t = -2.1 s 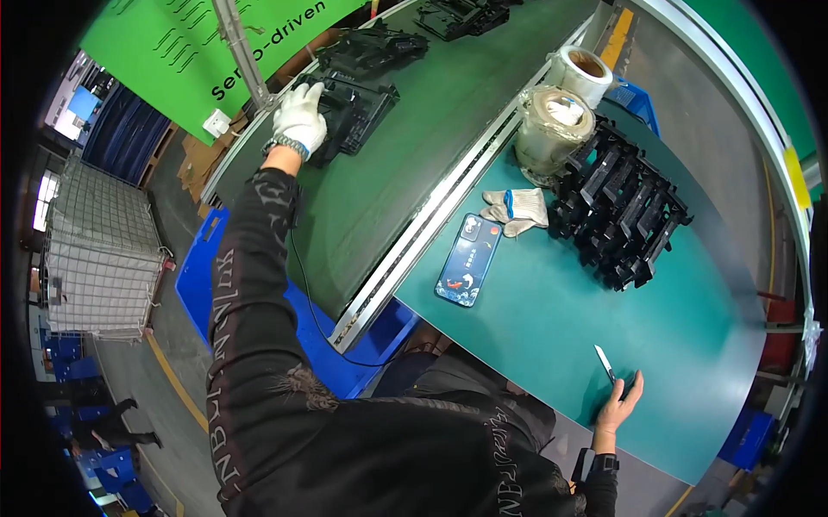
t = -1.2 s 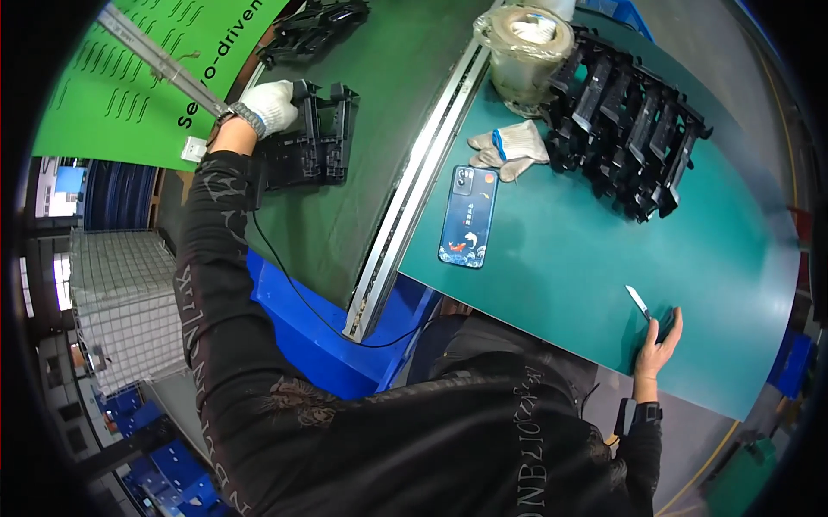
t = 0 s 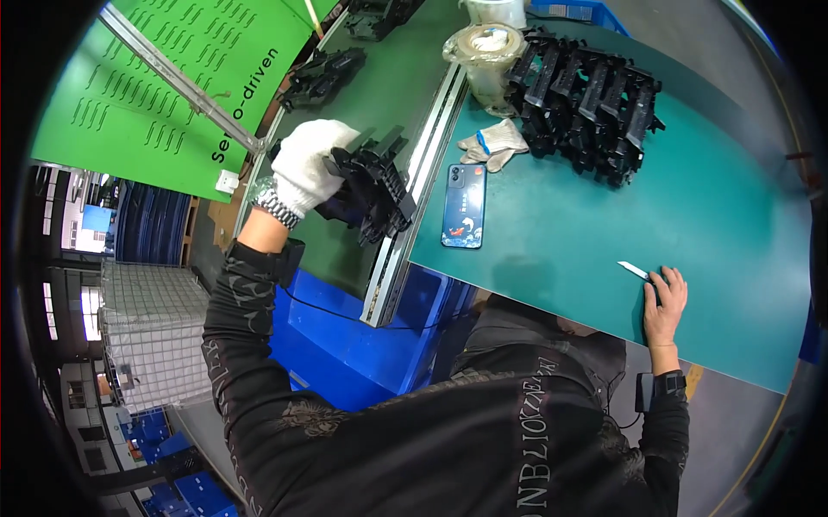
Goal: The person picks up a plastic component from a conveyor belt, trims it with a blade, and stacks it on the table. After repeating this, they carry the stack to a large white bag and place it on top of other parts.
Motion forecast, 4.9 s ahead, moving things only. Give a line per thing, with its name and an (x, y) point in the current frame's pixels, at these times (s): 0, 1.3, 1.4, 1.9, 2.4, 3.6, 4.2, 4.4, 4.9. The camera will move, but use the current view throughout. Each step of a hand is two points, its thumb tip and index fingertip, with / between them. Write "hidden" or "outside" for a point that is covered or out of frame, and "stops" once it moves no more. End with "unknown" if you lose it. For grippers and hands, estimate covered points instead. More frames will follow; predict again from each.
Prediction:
black plastic component: (369, 187) (456, 213) (462, 214) (511, 254) (541, 299) (536, 263) (544, 245) stops
silver utility knife: (640, 274) (639, 270) (641, 269) (642, 259) (602, 202) (617, 252) (643, 271) stops
left hand: (346, 158)/(353, 137) (425, 167)/(454, 153) (431, 171)/(455, 155) (490, 235)/(494, 203) (529, 277)/(545, 245) (521, 238)/(521, 217) (521, 221)/(528, 216) (519, 224)/(529, 216) (517, 217)/(527, 213)
right hand: (650, 287)/(655, 274) (649, 281)/(653, 272) (649, 280)/(653, 273) (646, 272)/(649, 268) (592, 221)/(584, 225) (626, 256)/(625, 244) (629, 258)/(600, 248) (630, 262)/(600, 248) (587, 283)/(607, 235)

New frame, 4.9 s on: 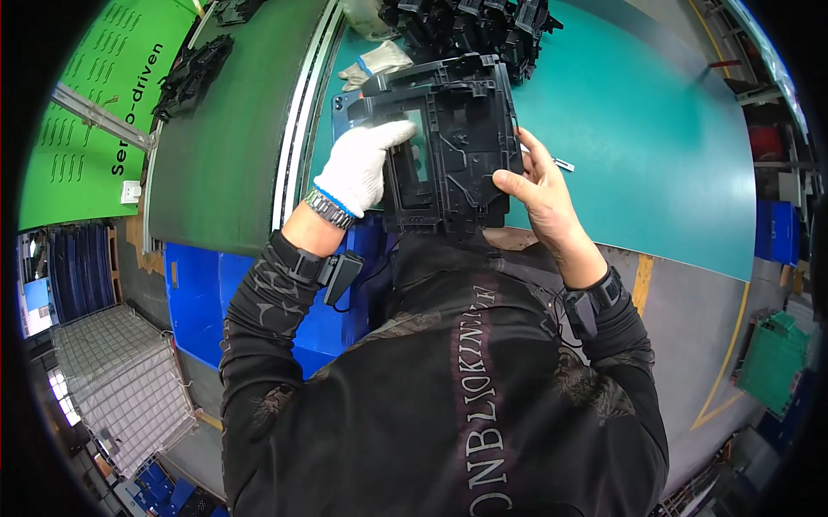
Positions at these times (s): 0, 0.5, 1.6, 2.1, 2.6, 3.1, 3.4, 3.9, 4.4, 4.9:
black plastic component: (442, 149) (450, 151) (462, 157) (468, 159) (477, 158) (604, 101) (600, 59) (572, 47) stops
left hand: (406, 126)/(417, 121) (415, 129)/(421, 127) (424, 128)/(431, 117) (420, 121)/(432, 116) (432, 117)/(446, 113) (578, 119)/(598, 87) (576, 54)/(575, 50) (559, 36)/(552, 34) (553, 32)/(550, 26) (548, 30)/(550, 16)
right hand: (496, 175)/(510, 129) (504, 177)/(517, 137) (517, 169)/(516, 147) (531, 162)/(517, 152) (540, 164)/(523, 158) (618, 133)/(604, 114) (611, 78)/(594, 69) (579, 51)/(571, 60) (572, 46)/(578, 56) (571, 45)/(574, 57)

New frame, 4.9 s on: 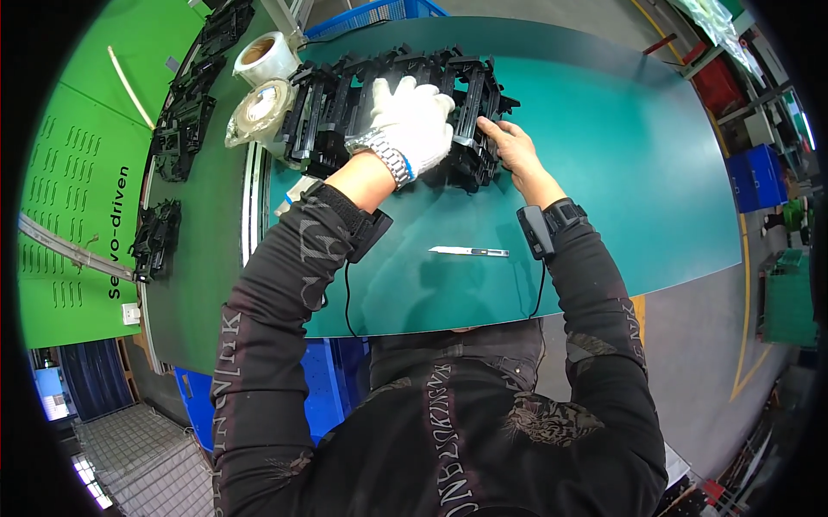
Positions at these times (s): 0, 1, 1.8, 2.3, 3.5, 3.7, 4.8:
black plastic component: (157, 239) (157, 239) (157, 239) (157, 248) (395, 272) (424, 285) (415, 295)
left hand: (443, 124)/(443, 103) (431, 149)/(425, 92) (142, 265)/(137, 283) (151, 251)/(157, 261) (342, 307)/(343, 261) (375, 321)/(380, 278) (375, 305)/(377, 283)
right hand: (480, 119)/(493, 121) (491, 123)/(496, 119) (553, 208)/(555, 207) (551, 205)/(552, 211) (465, 252)/(444, 228) (471, 277)/(441, 259) (456, 346)/(441, 299)

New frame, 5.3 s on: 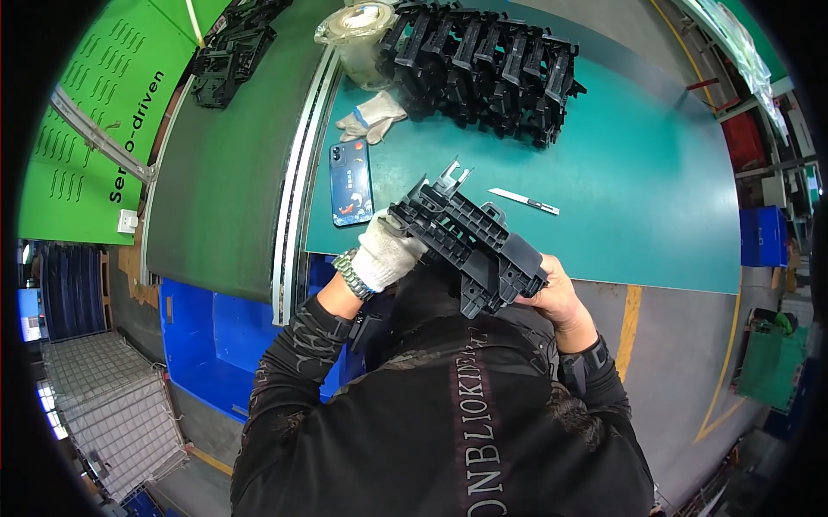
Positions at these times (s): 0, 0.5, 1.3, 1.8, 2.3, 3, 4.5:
black plastic component: (468, 243) (464, 248) (475, 263) (470, 257) (471, 255) (467, 252) (475, 262)
silver utility knife: (524, 200) (524, 200) (498, 192) (518, 200) (497, 196) (490, 203) (513, 198)
left hand: (421, 245)/(435, 225) (412, 236)/(425, 227) (438, 250)/(449, 225) (427, 251)/(426, 236) (431, 250)/(434, 235) (430, 253)/(434, 236) (436, 255)/(436, 229)
right hand: (508, 297)/(501, 259) (540, 238)/(524, 205) (509, 187)/(502, 183) (529, 207)/(526, 194) (506, 206)/(498, 187) (504, 211)/(495, 198) (520, 204)/(515, 192)

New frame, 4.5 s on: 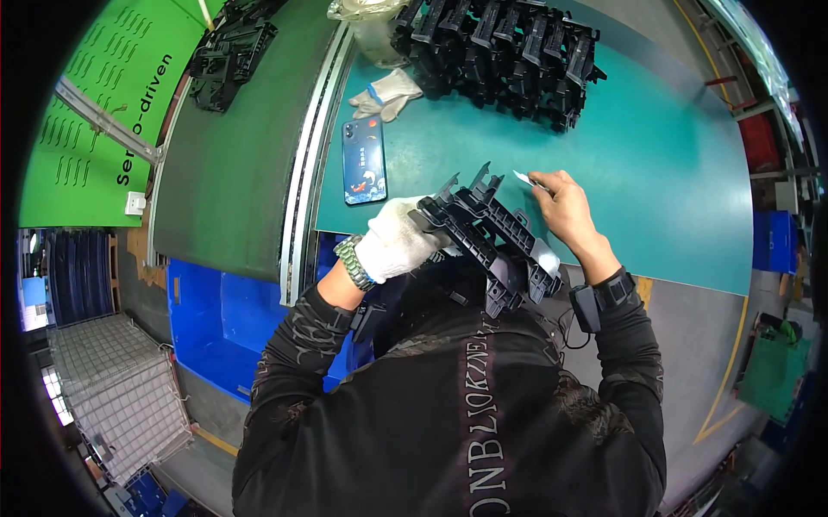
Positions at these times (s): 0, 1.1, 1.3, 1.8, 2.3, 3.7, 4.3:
black plastic component: (489, 246) (487, 200) (486, 208) (476, 216) (565, 189) (590, 93) (584, 74)
silver utility knife: (529, 181) (568, 196) stops
left hand: (449, 237)/(450, 211) (452, 191)/(435, 184) (456, 188)/(444, 187) (437, 177)/(452, 185) (523, 170)/(541, 134) (590, 85)/(595, 77) (549, 52)/(564, 35)
right hand: (536, 188)/(531, 175) (516, 252)/(549, 203) (519, 227)/(540, 191) (533, 210)/(520, 197) (595, 202)/(578, 182) (596, 93)/(589, 92) (588, 84)/(583, 86)

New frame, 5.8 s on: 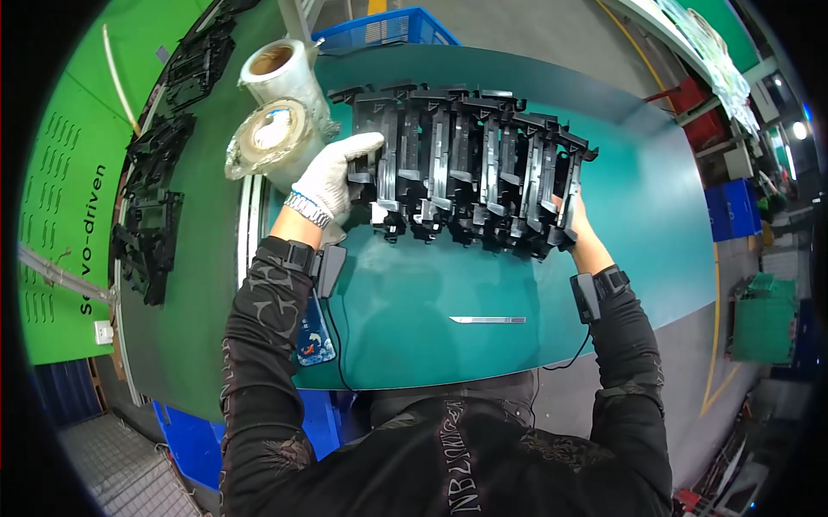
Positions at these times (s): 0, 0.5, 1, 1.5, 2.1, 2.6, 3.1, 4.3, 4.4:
black plastic component: (533, 184) (551, 187) (636, 270) outside (485, 419) (553, 493) (576, 485) (565, 476) (562, 476)
black plastic component: (563, 191) (570, 199) (620, 279) (481, 492) (446, 444) (527, 510) (553, 496) (540, 495) (536, 495)
stack of black plastic components: (466, 171) (467, 168) (539, 209) (504, 379) (548, 349) (588, 471) (598, 455) (581, 444) (579, 445)
left hand: (370, 135)/(375, 138) (369, 151)/(372, 153) (470, 163)/(481, 152) (405, 195)/(472, 173) (620, 230)/(630, 264) (667, 442)/(656, 447) (669, 431)/(659, 428) (643, 386)/(639, 387) (643, 382)/(639, 384)
right hand: (539, 189)/(563, 171) (538, 193)/(567, 172) (593, 256)/(623, 242) (503, 457)/(548, 471) (468, 447)/(484, 463) (510, 495)/(511, 499) (548, 481)/(546, 494) (524, 499)/(528, 490) (522, 497)/(526, 489)

